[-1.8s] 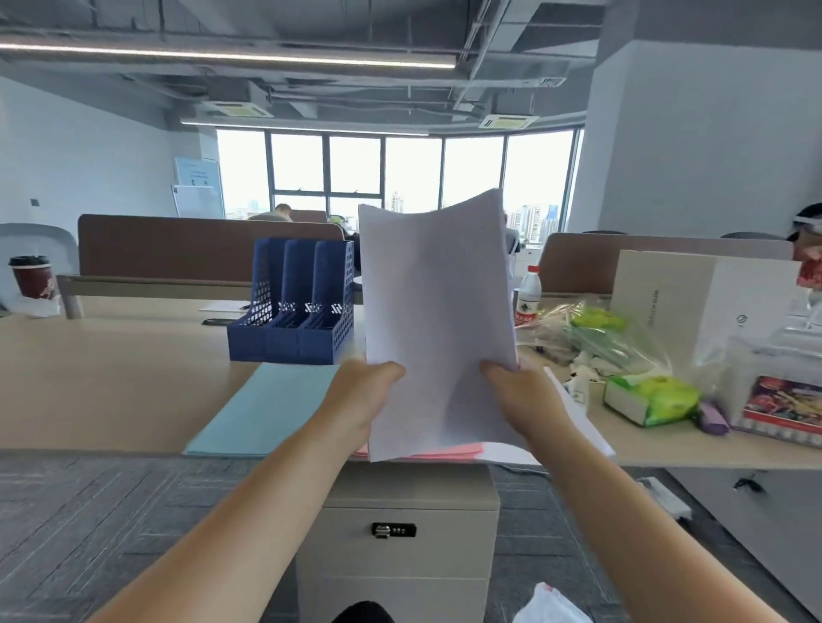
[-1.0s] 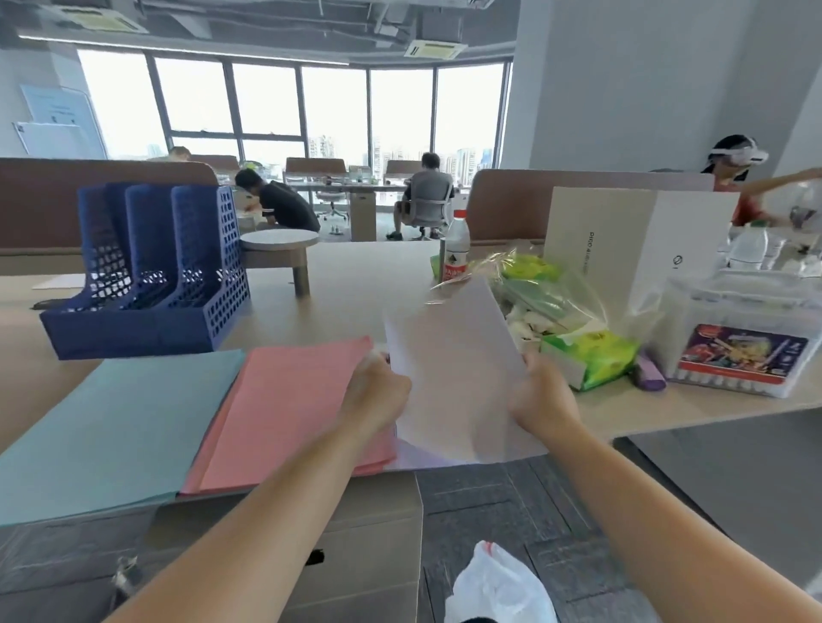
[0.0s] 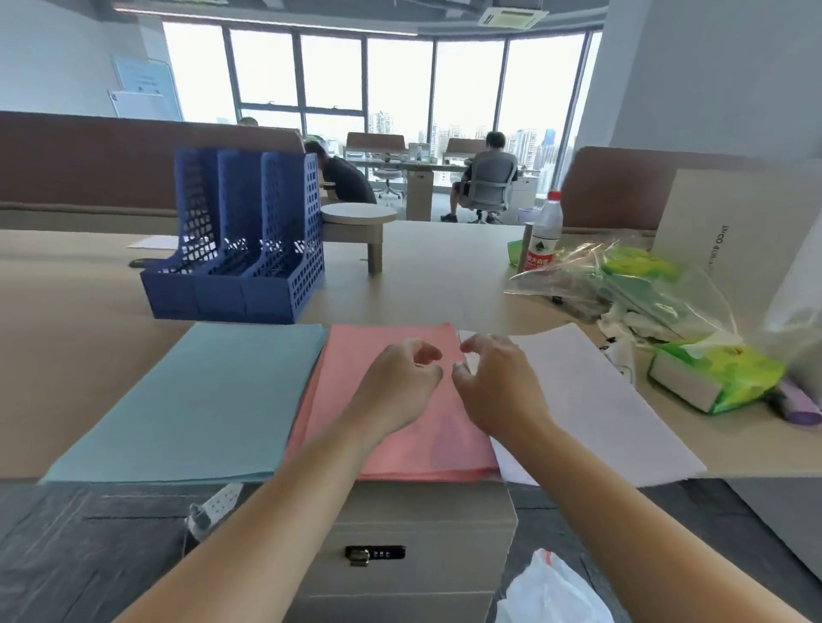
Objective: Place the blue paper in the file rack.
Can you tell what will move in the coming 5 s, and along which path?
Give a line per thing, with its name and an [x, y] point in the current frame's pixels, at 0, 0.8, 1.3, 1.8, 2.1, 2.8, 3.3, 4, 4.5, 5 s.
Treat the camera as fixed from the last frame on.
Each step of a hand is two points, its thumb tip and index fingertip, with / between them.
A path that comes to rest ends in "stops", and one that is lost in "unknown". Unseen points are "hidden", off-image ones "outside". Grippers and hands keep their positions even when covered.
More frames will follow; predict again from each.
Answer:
stack of blue paper: [205, 398] [205, 398] [188, 401] [206, 403] [206, 398] [205, 401] [206, 401] [211, 402] [140, 311] [75, 271]
left hand: [439, 360]/[444, 346] [146, 366]/[138, 378] [141, 354]/[118, 351] [167, 363]/[177, 360] [161, 350]/[161, 350] [165, 342]/[175, 343] [174, 338]/[186, 336] [165, 354]/[176, 344] [78, 269]/[90, 245] [16, 215]/[59, 212]
right hand: [462, 361]/[468, 344] [245, 380]/[255, 379] [217, 380]/[249, 367] [222, 378]/[257, 366] [225, 376]/[261, 363] [223, 376]/[263, 358] [226, 377]/[263, 361] [230, 379]/[265, 365] [172, 293]/[211, 306] [112, 242]/[149, 244]

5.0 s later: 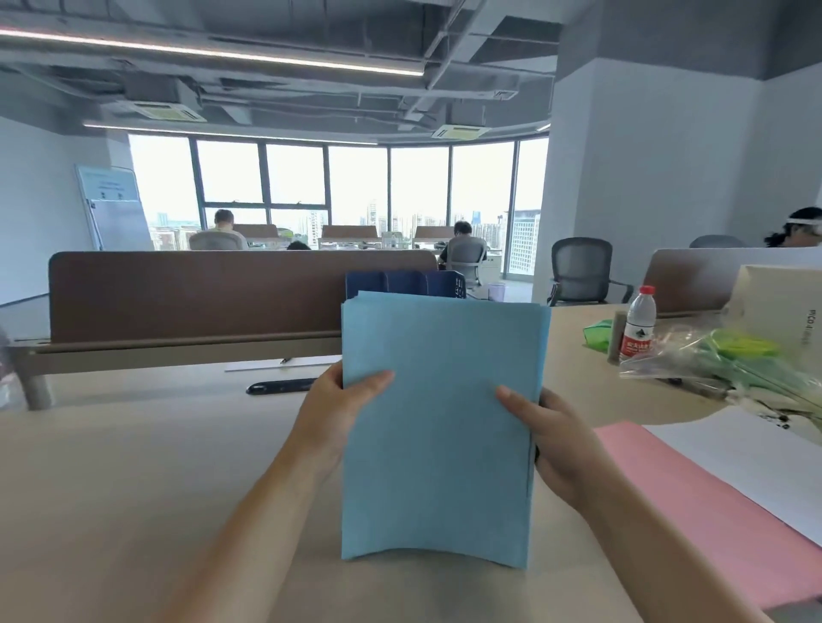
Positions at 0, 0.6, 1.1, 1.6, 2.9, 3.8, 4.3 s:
stack of blue paper: [441, 426] [444, 420] [444, 423] [445, 418] [457, 414] [456, 413] [453, 389]
left hand: [397, 378]/[396, 366] [403, 342]/[356, 295] [383, 326]/[386, 284] [414, 354]/[410, 348] [415, 322]/[365, 262] [409, 346]/[378, 327] [413, 371]/[416, 369]
right hand: [498, 395]/[485, 388] [498, 352]/[522, 328] [498, 326]/[507, 298] [486, 365]/[481, 363] [508, 330]/[559, 276] [494, 362]/[509, 343] [485, 383]/[477, 385]

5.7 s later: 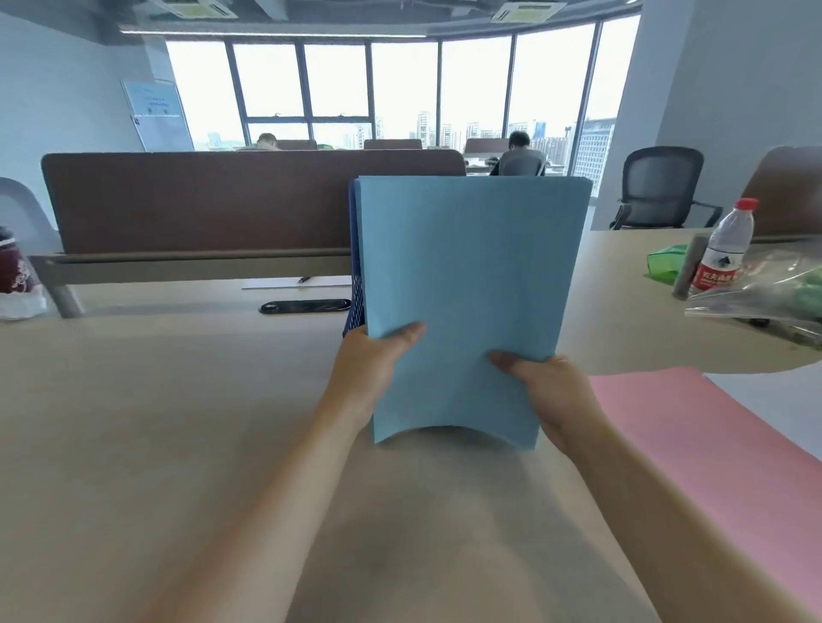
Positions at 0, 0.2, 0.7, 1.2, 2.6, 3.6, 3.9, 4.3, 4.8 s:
stack of blue paper: [465, 308] [458, 319] [412, 326] [327, 216] [363, 217] [365, 238] [358, 245] [356, 251] [356, 253]
left hand: [423, 329]/[421, 328] [418, 343]/[418, 342] [359, 309]/[373, 298] [253, 162]/[239, 184] [347, 211]/[348, 226] [341, 221]/[348, 230] [340, 233]/[342, 239] [343, 241]/[342, 248] [353, 220]/[348, 241]
right hand: [486, 356]/[491, 354] [487, 369]/[489, 364] [460, 334]/[451, 338] [363, 252]/[407, 225] [368, 289]/[368, 272] [380, 309]/[380, 302] [366, 310]/[371, 309] [358, 313]/[363, 319] [349, 311]/[356, 301]

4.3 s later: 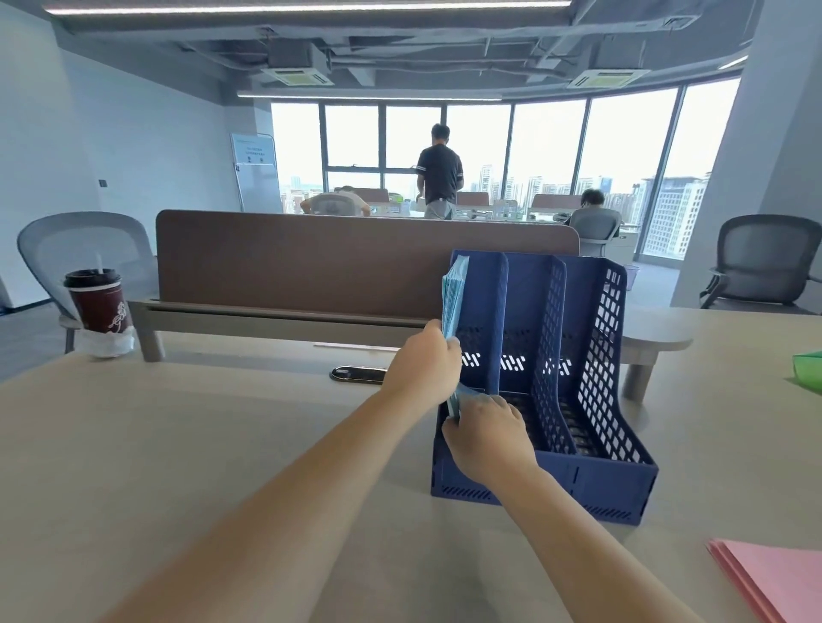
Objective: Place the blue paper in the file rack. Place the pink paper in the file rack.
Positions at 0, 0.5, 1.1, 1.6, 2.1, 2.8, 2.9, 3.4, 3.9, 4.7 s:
stack of blue paper: [453, 334] [454, 337] [465, 333] [506, 379] stops
stack of pink paper: [774, 583] [774, 583] [774, 583] [774, 583] [774, 583] outside outside outside [674, 464] [629, 413]
left hand: [449, 331]/[444, 336] [466, 311]/[453, 330] [484, 335]/[471, 338] outside outside outside outside outside [802, 568]/outside [788, 489]/[719, 466]
right hand: [455, 415]/[458, 420] [445, 412]/[450, 397] [512, 415]/[516, 388] outside outside outside outside outside outside outside

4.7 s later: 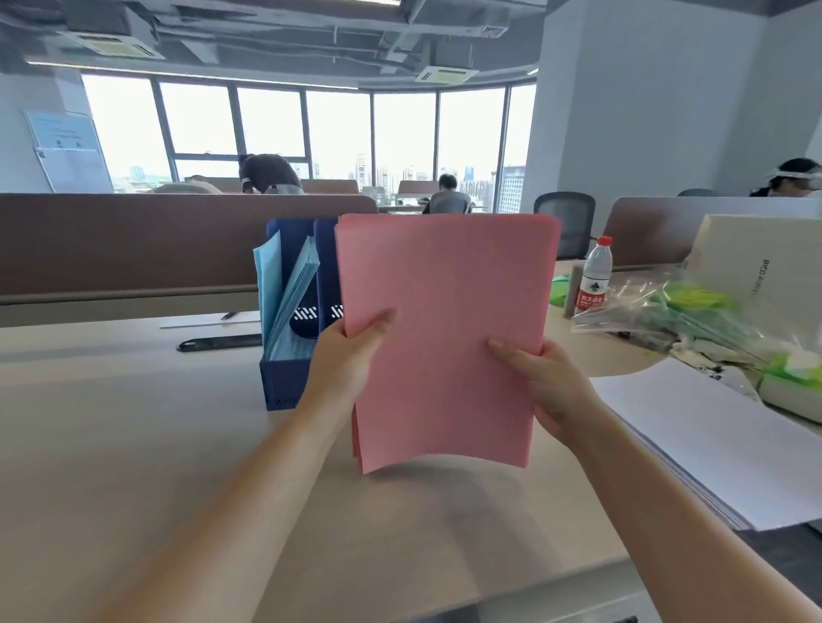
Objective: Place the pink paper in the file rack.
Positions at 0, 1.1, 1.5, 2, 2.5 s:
stack of pink paper: [444, 340] [445, 361] [445, 363] [445, 351] [445, 347]
left hand: [400, 308]/[393, 314] [387, 258]/[391, 217] [412, 316]/[404, 314] [420, 346]/[419, 335] [412, 337]/[413, 332]
right hand: [488, 344]/[486, 339] [515, 272]/[519, 228] [491, 330]/[485, 327] [482, 364]/[479, 359] [475, 362]/[475, 362]

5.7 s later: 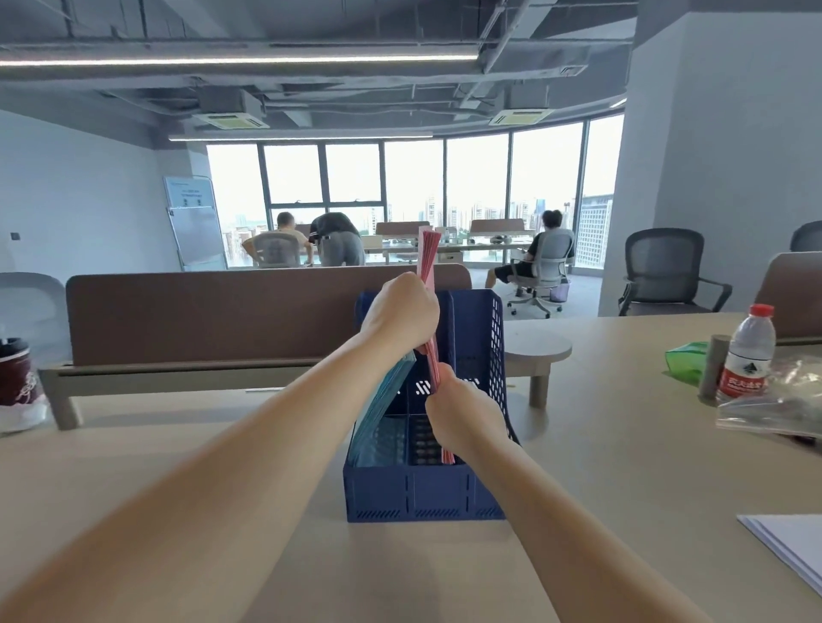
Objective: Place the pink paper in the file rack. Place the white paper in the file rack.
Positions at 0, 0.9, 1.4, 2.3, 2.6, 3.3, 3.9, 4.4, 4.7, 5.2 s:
stack of white paper: [794, 545] [794, 545] [794, 545] [794, 545] [794, 545] outside outside outside outside [789, 578]
stack of pink paper: [432, 344] [424, 369] [421, 377] [441, 412] stops
left hand: [417, 291]/[420, 303] [414, 322]/[408, 340] [417, 322]/[408, 351] [476, 349]/[469, 350] [594, 411]/[594, 411] outside outside outside outside [726, 536]/[738, 509]
right hand: [444, 395]/[438, 381] [441, 438]/[435, 420] [424, 431]/[423, 439] [478, 429]/[485, 451] [598, 461]/[592, 449] outside outside outside outside outside

